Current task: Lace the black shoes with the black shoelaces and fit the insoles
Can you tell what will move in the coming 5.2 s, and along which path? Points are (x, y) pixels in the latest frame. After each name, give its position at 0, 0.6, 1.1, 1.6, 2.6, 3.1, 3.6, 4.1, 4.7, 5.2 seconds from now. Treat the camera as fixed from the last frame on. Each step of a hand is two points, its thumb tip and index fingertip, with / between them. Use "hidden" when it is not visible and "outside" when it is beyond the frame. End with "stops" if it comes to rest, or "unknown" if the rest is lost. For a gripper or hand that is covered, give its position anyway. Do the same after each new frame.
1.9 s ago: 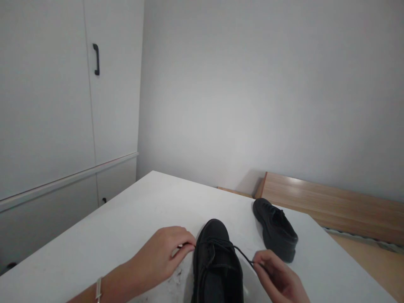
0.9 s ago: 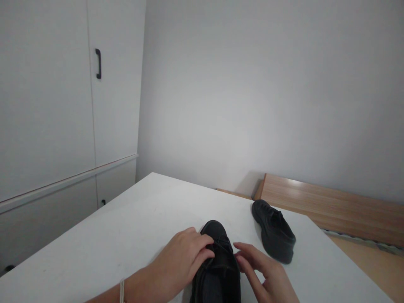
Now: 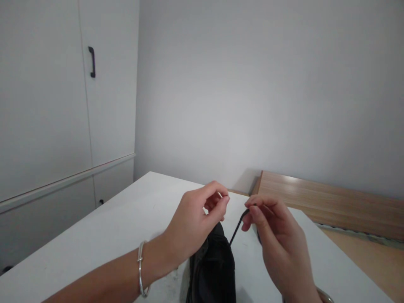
black leather shoe: (213, 266) (213, 266) (213, 266) (213, 266) (216, 259) (220, 267) (224, 262) stops
black shoelace: (232, 238) (226, 233) (219, 241) (216, 243) (218, 245) (225, 243) (230, 241) (227, 241) (226, 232) (220, 244)
left hand: (228, 200)/(231, 207) (236, 212)/(240, 214) (211, 203)/(209, 210) (194, 235)/(195, 240) (206, 258)/(214, 254) (213, 255)/(218, 260) (238, 235)/(233, 235) (229, 239)/(237, 244) (226, 234)/(232, 245) (202, 234)/(199, 236)
right hand: (250, 208)/(246, 209) (237, 215)/(232, 208) (257, 220)/(252, 223) (254, 249)/(251, 250) (231, 264)/(220, 250) (233, 253)/(224, 258) (230, 219)/(229, 226) (227, 230)/(222, 239) (231, 233)/(229, 236) (256, 246)/(253, 251)

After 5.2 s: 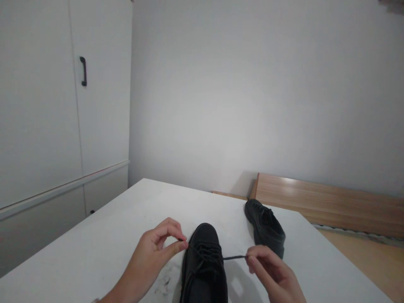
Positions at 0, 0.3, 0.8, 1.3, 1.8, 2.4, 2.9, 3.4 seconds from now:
black leather shoe: (205, 269) (205, 269) (205, 269) (205, 269) (205, 269) (205, 269) (204, 265) (233, 246)
black leather shoe: (265, 229) (265, 229) (265, 229) (265, 229) (265, 229) (265, 229) (262, 228) (261, 239)
black shoelace: (210, 253) (215, 249) (218, 247) (209, 248) (209, 251) (209, 255) (208, 258) (231, 222)
left hand: (189, 244)/(186, 246) (227, 237)/(220, 236) (218, 262)/(217, 256) (211, 270)/(218, 272) (215, 259)/(216, 274) (200, 268)/(202, 285) (188, 280)/(206, 243) (219, 227)/(231, 217)
right hand: (246, 253)/(244, 259) (221, 245)/(219, 252) (224, 240)/(222, 245) (215, 237)/(208, 242) (210, 251)/(207, 256) (225, 259)/(222, 259) (263, 224)/(263, 224) (263, 240)/(263, 241)

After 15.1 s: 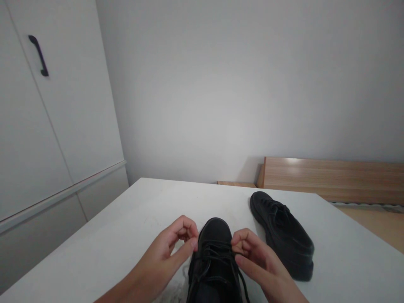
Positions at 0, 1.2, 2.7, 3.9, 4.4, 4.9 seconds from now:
black shoelace: (215, 252) (215, 251) (214, 247) (213, 245) stops
left hand: (200, 238)/(198, 243) (203, 244)/(193, 243) (200, 245)/(199, 251) (198, 244)/(195, 243) (194, 238)/(196, 236) (185, 243)/(194, 235)
right hand: (236, 252)/(233, 248) (231, 248)/(237, 263) (228, 249)/(226, 253) (230, 240)/(232, 249) (239, 235)/(240, 236) (231, 252)/(230, 242)

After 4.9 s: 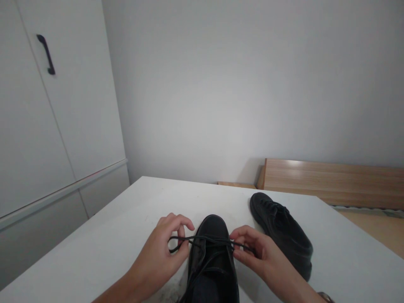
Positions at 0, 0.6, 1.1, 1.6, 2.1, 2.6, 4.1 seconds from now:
black shoelace: (212, 242) (218, 238) (219, 241) (214, 238) (214, 239) (213, 228) (146, 249)
left hand: (184, 241)/(193, 234) (175, 215)/(174, 213) (169, 225)/(183, 236) (196, 227)/(194, 229) (204, 237)/(202, 241) (185, 220)/(185, 227) (157, 211)/(153, 241)
right hand: (229, 251)/(229, 241) (254, 228)/(253, 225) (276, 219)/(274, 223) (238, 236)/(231, 237) (230, 238)/(228, 244) (240, 233)/(241, 237) (185, 214)/(182, 210)

